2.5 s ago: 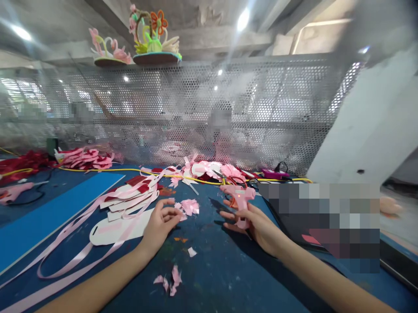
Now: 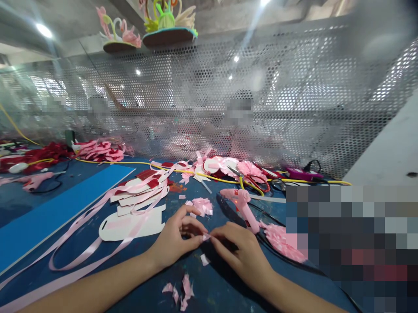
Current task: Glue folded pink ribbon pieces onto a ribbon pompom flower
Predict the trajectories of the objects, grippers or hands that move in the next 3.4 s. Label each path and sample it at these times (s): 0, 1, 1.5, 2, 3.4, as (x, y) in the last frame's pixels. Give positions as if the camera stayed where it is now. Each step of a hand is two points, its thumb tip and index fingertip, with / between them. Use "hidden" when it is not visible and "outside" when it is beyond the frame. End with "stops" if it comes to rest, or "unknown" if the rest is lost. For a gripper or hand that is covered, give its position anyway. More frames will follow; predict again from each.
small pink ribbon piece: (206, 237) (206, 247) (206, 250) (209, 243) (207, 246)
left hand: (205, 236)/(199, 217) (204, 248)/(207, 230) (200, 250)/(207, 237) (202, 248)/(210, 239) (200, 249)/(208, 241)
right hand: (213, 236)/(208, 240) (211, 247)/(211, 253) (213, 246)/(213, 252) (215, 243)/(214, 247) (213, 246)/(212, 251)

